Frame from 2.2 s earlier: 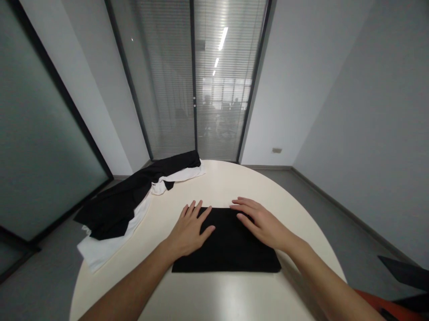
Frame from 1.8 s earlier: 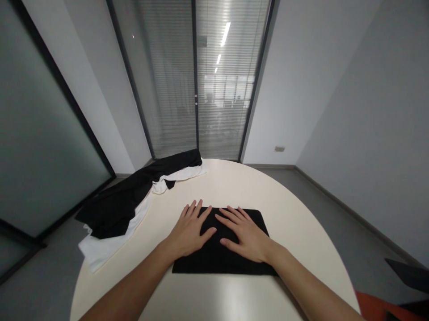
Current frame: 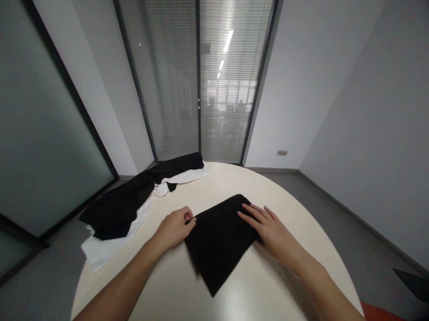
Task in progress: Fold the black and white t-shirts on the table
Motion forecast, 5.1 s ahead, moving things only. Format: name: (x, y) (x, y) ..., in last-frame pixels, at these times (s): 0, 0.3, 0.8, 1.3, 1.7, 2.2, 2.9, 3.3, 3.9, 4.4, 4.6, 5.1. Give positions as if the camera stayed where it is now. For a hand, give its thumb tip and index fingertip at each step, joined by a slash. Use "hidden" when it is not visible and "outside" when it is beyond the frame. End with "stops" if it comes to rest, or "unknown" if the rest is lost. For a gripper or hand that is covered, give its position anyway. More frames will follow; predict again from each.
folded plain black t-shirt: (221, 239) (227, 242) (234, 239) (237, 237) (238, 237) (236, 236) (236, 236) (238, 238) (258, 213) (274, 201) (278, 200) (283, 198)
left hand: (194, 218)/(192, 221) (199, 222)/(194, 227) (211, 239)/(203, 242) (219, 273)/(232, 238) (227, 286)/(247, 263) (236, 291)/(254, 269) (243, 310)/(258, 282) (227, 259)/(234, 234) (218, 243)/(224, 226) (214, 238)/(220, 222) stops
right hand: (258, 236)/(239, 214) (266, 226)/(268, 216) (255, 205)/(257, 197) (251, 213)/(256, 205) (252, 211)/(257, 205) (257, 202)/(257, 203) (254, 206)/(258, 206) (249, 216)/(254, 221) (262, 191)/(267, 189) (279, 184)/(286, 180) (263, 187)/(269, 179) (266, 201)/(258, 189)

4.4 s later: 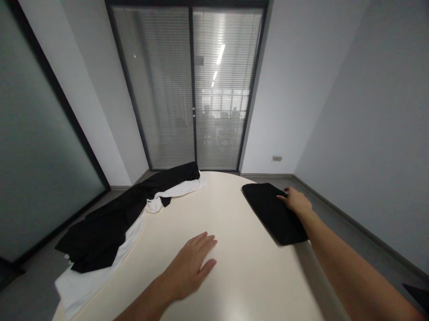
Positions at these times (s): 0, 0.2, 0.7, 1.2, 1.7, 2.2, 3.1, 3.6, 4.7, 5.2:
folded plain black t-shirt: (273, 212) (279, 214) (290, 215) stops
black Nike t-shirt: (119, 218) (119, 218) (119, 218) (119, 218) (119, 218) (120, 218) (170, 221) (202, 244) (206, 257) (211, 264)
left hand: (212, 263)/(218, 243) (212, 263)/(218, 244) (212, 265)/(218, 246) (212, 259)/(216, 243) (153, 206)/(144, 197) (148, 208)/(147, 200) (204, 228)/(205, 211) (226, 251)/(230, 246) (223, 258)/(233, 249) (238, 304)/(246, 274)
right hand: (278, 195)/(284, 190) (262, 198)/(267, 190) (265, 214)/(257, 201) (252, 214)/(257, 203) (253, 216)/(256, 206) (254, 216)/(256, 206) (254, 216)/(256, 209) (231, 225)/(225, 213) (232, 217)/(229, 211) (259, 203)/(255, 200)

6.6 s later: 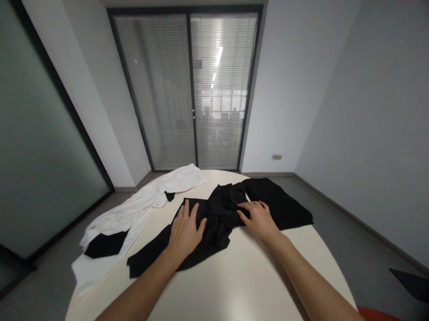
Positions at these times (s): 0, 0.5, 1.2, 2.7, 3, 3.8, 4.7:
black Nike t-shirt: (204, 223) (205, 223) (216, 233) (224, 254) (217, 254) (217, 255) (212, 250)
left hand: (202, 219)/(196, 205) (195, 214)/(198, 204) (219, 242)/(221, 235) (189, 215)/(192, 211) (173, 208)/(174, 206) (176, 207)/(176, 207) (178, 207)/(171, 195)
right hand: (240, 211)/(238, 208) (240, 213)/(240, 213) (239, 215)/(241, 221) (257, 195)/(256, 192) (266, 197)/(262, 191) (256, 203)/(255, 204) (238, 217)/(235, 207)

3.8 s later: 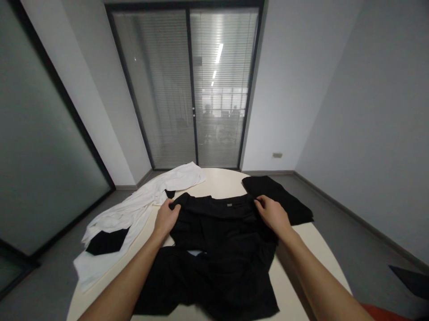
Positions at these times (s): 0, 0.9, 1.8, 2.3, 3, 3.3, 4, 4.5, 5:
black Nike t-shirt: (218, 251) (212, 247) (210, 238) (210, 230) (211, 224) (211, 220) stops
left hand: (177, 204)/(177, 205) (179, 204)/(172, 193) (182, 218)/(178, 207) (185, 226)/(190, 224) (191, 226)/(190, 214) (197, 229)/(193, 215) (198, 231)/(201, 229) (198, 233)/(201, 226) (196, 227)/(199, 226)
right hand: (256, 201)/(256, 202) (239, 215)/(236, 204) (232, 218)/(232, 211) (231, 230)/(229, 210) (230, 245)/(227, 239) (237, 224)/(233, 221) (236, 225)/(237, 220) (238, 225)/(239, 227) (243, 229)/(253, 227)

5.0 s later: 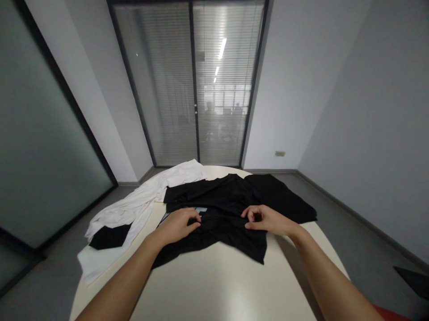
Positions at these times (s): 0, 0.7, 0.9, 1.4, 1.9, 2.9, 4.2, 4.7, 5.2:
black Nike t-shirt: (214, 217) (215, 216) (215, 216) (215, 214) (215, 214) (215, 211) (216, 220) (217, 222) (216, 236)
left hand: (198, 224)/(200, 224) (198, 220)/(195, 220) (198, 219)/(196, 220) (201, 219)/(196, 222) (197, 212)/(194, 214) (191, 203)/(194, 204) (204, 224)/(202, 226) (207, 253)/(216, 236) (212, 293)/(224, 277)
right hand: (246, 227)/(255, 225) (247, 220)/(249, 215) (247, 214)/(249, 211) (249, 207)/(251, 206) (251, 204)/(252, 199) (254, 192)/(250, 190) (256, 199)/(256, 214) (245, 227)/(240, 224) (245, 236)/(235, 230)

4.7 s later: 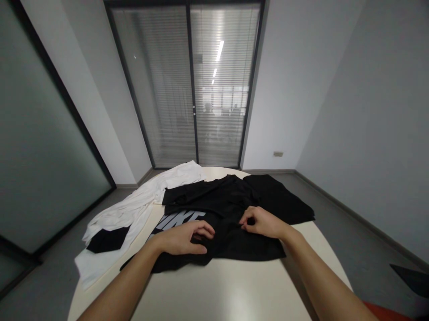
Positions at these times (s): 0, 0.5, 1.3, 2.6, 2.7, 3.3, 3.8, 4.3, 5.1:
black Nike t-shirt: (216, 223) (215, 237) (216, 236) (221, 239) (221, 242) (222, 247) (223, 250) (223, 251) (220, 264)
left hand: (206, 254)/(215, 237) (210, 295)/(223, 278) (213, 241)/(213, 221) (219, 270)/(216, 229) (223, 277)/(221, 235) (222, 262)/(220, 234) (210, 233)/(209, 215) (210, 232)/(207, 213) (216, 266)/(207, 234)
right hand: (243, 228)/(238, 225) (244, 236)/(233, 230) (231, 240)/(229, 213) (234, 222)/(234, 214) (236, 219)/(238, 216) (238, 237)/(236, 212) (244, 249)/(237, 216) (244, 249)/(238, 214) (253, 281)/(241, 230)

